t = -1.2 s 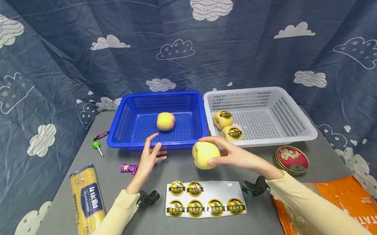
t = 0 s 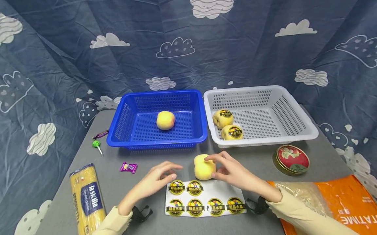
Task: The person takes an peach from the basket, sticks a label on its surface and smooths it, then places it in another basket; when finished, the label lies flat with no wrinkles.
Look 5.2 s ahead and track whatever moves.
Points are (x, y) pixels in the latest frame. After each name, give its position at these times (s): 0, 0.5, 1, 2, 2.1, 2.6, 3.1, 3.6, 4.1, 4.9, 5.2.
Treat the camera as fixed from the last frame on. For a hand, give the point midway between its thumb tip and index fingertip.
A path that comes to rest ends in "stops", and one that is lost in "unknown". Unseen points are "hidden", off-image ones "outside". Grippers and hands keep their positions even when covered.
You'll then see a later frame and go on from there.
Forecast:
round black and yellow fruit label: (194, 189) (194, 189) (195, 192) (206, 165) stops
left hand: (185, 170) (188, 197) (189, 197) (210, 165) (209, 165) (208, 164) (209, 163) (210, 161) (212, 163) (208, 160) (207, 159)
right hand: (213, 168) (206, 201) (204, 197) (214, 164) (214, 163) (212, 163) (212, 160) (213, 160) (213, 161) (214, 161) (212, 164)

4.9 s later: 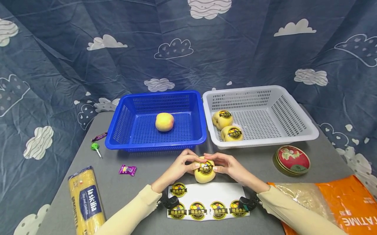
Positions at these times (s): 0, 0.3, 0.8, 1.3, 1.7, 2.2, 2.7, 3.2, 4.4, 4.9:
yellow peach: (204, 170) (204, 170) (205, 170) (205, 170) (204, 171) (207, 170) (233, 131) (254, 119) (250, 131) (248, 131)
round black and yellow fruit label: (206, 168) (206, 168) (205, 168) (205, 168) (207, 168) (209, 169) (233, 129) (255, 115) (252, 128) (251, 128)
left hand: (207, 162) (207, 161) (207, 160) (208, 161) (211, 164) (218, 169) (244, 131) (264, 116) (259, 126) (239, 113)
right hand: (214, 163) (211, 165) (214, 163) (213, 160) (216, 158) (255, 149) (273, 141) stops

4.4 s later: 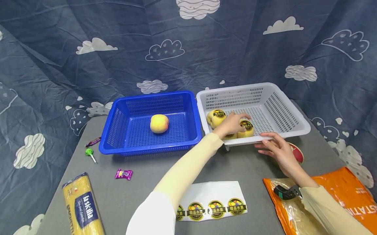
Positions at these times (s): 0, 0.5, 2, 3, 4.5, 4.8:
yellow peach with red blush: (159, 123) (159, 123) (158, 123) (158, 106) (197, 167) (197, 166)
left hand: (253, 124) (232, 111) (152, 140) stops
right hand: (266, 137) (266, 137) (160, 114) (162, 101) (199, 163) (201, 163)

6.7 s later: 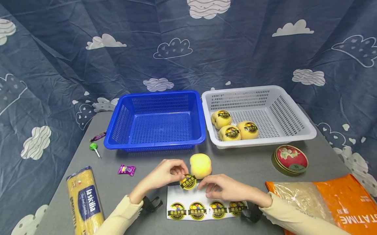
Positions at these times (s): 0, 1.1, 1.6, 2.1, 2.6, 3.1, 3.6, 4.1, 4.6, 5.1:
round black and yellow fruit label: (188, 182) (202, 164) stops
left hand: (191, 175) (205, 164) (206, 166) (202, 165) (205, 163) (207, 164) (208, 167) (205, 163) stops
right hand: (208, 191) (209, 163) (210, 164) (211, 161) (212, 159) (212, 162) (212, 163) (213, 165) (213, 162) (213, 160)

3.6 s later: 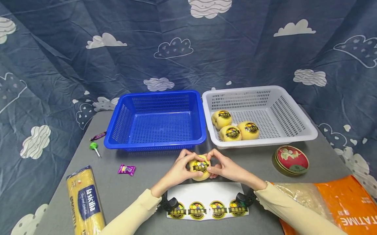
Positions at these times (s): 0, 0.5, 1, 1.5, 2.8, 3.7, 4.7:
yellow peach with red blush: (200, 168) (201, 169) (201, 169) (201, 169) (201, 169) (224, 146) (241, 110)
round black and yellow fruit label: (200, 167) (202, 167) (202, 168) (202, 167) (203, 169) (222, 143) (243, 107)
left hand: (209, 167) (205, 164) (204, 161) (205, 161) (205, 162) (233, 144) (252, 107)
right hand: (212, 164) (213, 165) (213, 162) (214, 161) (214, 168) (267, 142) (269, 140)

